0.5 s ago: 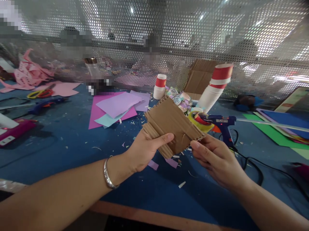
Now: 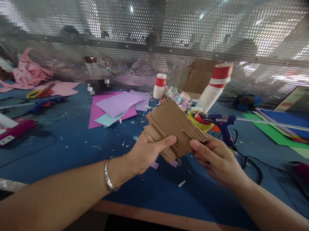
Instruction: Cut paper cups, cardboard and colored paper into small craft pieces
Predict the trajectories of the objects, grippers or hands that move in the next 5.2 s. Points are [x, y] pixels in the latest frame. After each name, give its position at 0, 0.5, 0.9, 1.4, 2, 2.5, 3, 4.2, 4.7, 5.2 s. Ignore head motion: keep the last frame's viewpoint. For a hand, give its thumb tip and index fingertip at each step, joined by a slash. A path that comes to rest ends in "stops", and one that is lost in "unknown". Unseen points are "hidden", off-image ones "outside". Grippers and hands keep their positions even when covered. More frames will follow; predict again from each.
corrugated cardboard sheet: [175, 128] [177, 131] [176, 128] [181, 136] [182, 139] [173, 127] [163, 117] [175, 134] [180, 134] [179, 137]
left hand: [182, 137]/[178, 119] [185, 141]/[182, 127] [179, 129]/[175, 113] [184, 139]/[184, 127] [186, 142]/[188, 128] [180, 130]/[176, 116] [164, 116]/[161, 108] [183, 143]/[180, 136] [183, 129]/[178, 127] [182, 133]/[180, 136]
right hand: [190, 139]/[192, 145] [189, 140]/[190, 145] [188, 137]/[187, 141] [191, 141]/[190, 147] [191, 141]/[184, 138] [188, 137]/[186, 141] [188, 139]/[192, 148] [190, 138]/[193, 149] stops

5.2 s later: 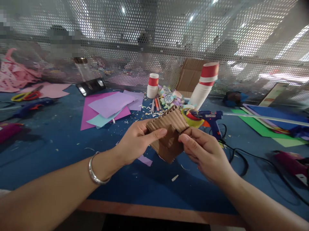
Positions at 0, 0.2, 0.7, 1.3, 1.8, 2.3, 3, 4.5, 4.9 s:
corrugated cardboard sheet: [168, 133] [169, 133] [169, 133] [164, 138] [160, 135] [171, 154] [163, 180] [142, 195] [132, 197]
small thread snips: [180, 133] [180, 133] [180, 133] [176, 133] [178, 132] [189, 132] [190, 136] [179, 146] [177, 147]
left hand: [171, 129]/[170, 132] [170, 130]/[169, 130] [170, 130]/[165, 134] [167, 129]/[166, 129] [160, 122]/[158, 120] [174, 142]/[175, 139] [185, 156]/[173, 152] [175, 160]/[166, 163] [171, 159]/[161, 161]
right hand: [181, 134]/[184, 145] [181, 134]/[185, 145] [182, 136]/[186, 148] [179, 137]/[183, 151] [180, 135]/[182, 149] [173, 141]/[174, 139] [173, 153]/[181, 163] [167, 167]/[178, 170] [166, 164]/[178, 169]

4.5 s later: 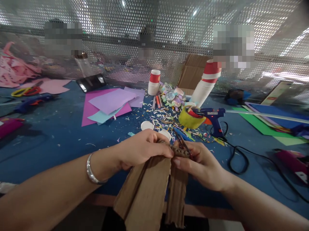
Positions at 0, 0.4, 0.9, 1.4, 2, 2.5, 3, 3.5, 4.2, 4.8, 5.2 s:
corrugated cardboard sheet: [145, 189] [136, 190] [112, 141] stops
small thread snips: [182, 142] [179, 143] [191, 123] [200, 121] [185, 125] [180, 128] [179, 130] [179, 131] [178, 130] [181, 130] [179, 131]
narrow cardboard strip: [177, 189] [177, 190] [169, 153] [168, 129] [155, 117] [153, 114] [157, 118] [157, 120] [160, 123] [162, 125] [168, 131]
left hand: [177, 156]/[168, 159] [173, 155]/[163, 157] [131, 124]/[130, 123] [168, 135]/[166, 121] [164, 120]/[164, 122] [161, 117]/[162, 118] [167, 122]/[168, 122] [169, 124]/[168, 125] [172, 127]/[170, 126] [174, 130]/[173, 129] [178, 136]/[176, 134]
right hand: [169, 162]/[180, 166] [168, 160]/[179, 165] [177, 133]/[179, 140] [182, 126]/[182, 133] [182, 127]/[181, 136] [182, 128]/[177, 140] [179, 133]/[181, 144] [179, 134]/[186, 147] [178, 132]/[186, 146] [180, 133]/[191, 146] [179, 132]/[185, 144]

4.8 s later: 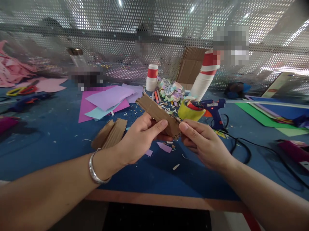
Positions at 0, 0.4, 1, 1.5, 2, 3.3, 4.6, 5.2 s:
small thread snips: [179, 121] [176, 122] [185, 115] [172, 129] [176, 121] stops
narrow cardboard strip: [159, 116] [165, 123] [153, 111] [157, 118] [161, 131] [166, 130] stops
left hand: [171, 121]/[171, 120] [176, 128]/[174, 125] [161, 115]/[159, 114] [162, 117]/[161, 122] [165, 132]/[163, 136] [168, 134]/[168, 138] [167, 131]/[168, 136] [169, 134]/[171, 137]
right hand: [178, 123]/[189, 138] [177, 122]/[183, 136] [183, 114]/[184, 124] [170, 132]/[173, 137] [176, 121]/[176, 128] [178, 122]/[182, 135] stops

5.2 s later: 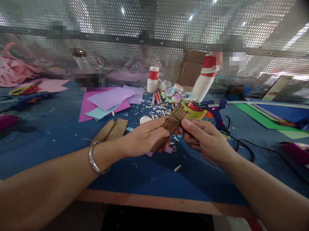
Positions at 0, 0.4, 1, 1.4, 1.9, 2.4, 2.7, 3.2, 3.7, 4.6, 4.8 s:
small thread snips: [179, 120] [177, 122] [176, 125] [177, 125] [177, 128] [175, 124] [178, 122] [183, 122] [185, 130] [192, 128] [192, 121]
narrow cardboard strip: [168, 128] [168, 130] [168, 134] [168, 135] [169, 137] [163, 131] [159, 118] [170, 139] [170, 155] [153, 167] [153, 136]
small cardboard square: hidden hidden hidden hidden hidden hidden hidden hidden hidden [193, 146] [195, 137]
left hand: [170, 133]/[173, 136] [173, 123]/[173, 138] [176, 126]/[173, 142] [176, 124]/[176, 143] [178, 127]/[175, 146] [172, 123]/[172, 131] [162, 114]/[161, 125] [178, 134]/[169, 148] [183, 144]/[175, 160] [177, 156]/[167, 170] [168, 120]/[165, 129]
right hand: [180, 119]/[181, 134] [179, 122]/[182, 137] [178, 124]/[184, 139] [179, 124]/[187, 139] [178, 127]/[186, 141] [176, 124]/[181, 139] [176, 126]/[187, 135] [174, 137]/[176, 137] [180, 146]/[185, 150] [183, 141]/[189, 145] [184, 132]/[194, 137]

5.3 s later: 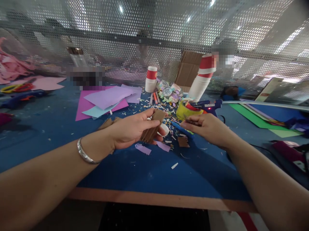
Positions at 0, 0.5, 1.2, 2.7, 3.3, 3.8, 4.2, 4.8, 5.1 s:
small thread snips: [186, 121] [177, 122] [174, 127] [172, 124] [173, 127] [185, 112] [179, 123] [178, 129] [175, 132]
narrow cardboard strip: [153, 126] [158, 124] [165, 129] [165, 127] [167, 129] [164, 120] [166, 139] [167, 143] [164, 147]
left hand: [162, 122]/[164, 119] [166, 123]/[168, 123] [179, 127]/[174, 130] [177, 124]/[174, 131] [178, 127]/[173, 138] [170, 123]/[167, 132] [175, 135]/[170, 148] [183, 142]/[173, 149] [181, 145]/[171, 154]
right hand: [178, 127]/[187, 133] [175, 125]/[176, 134] [172, 126]/[179, 140] [173, 123]/[179, 140] [174, 126]/[180, 144] [182, 117]/[182, 129] [171, 140]/[176, 141] [171, 146]/[176, 148] [170, 149]/[176, 151]

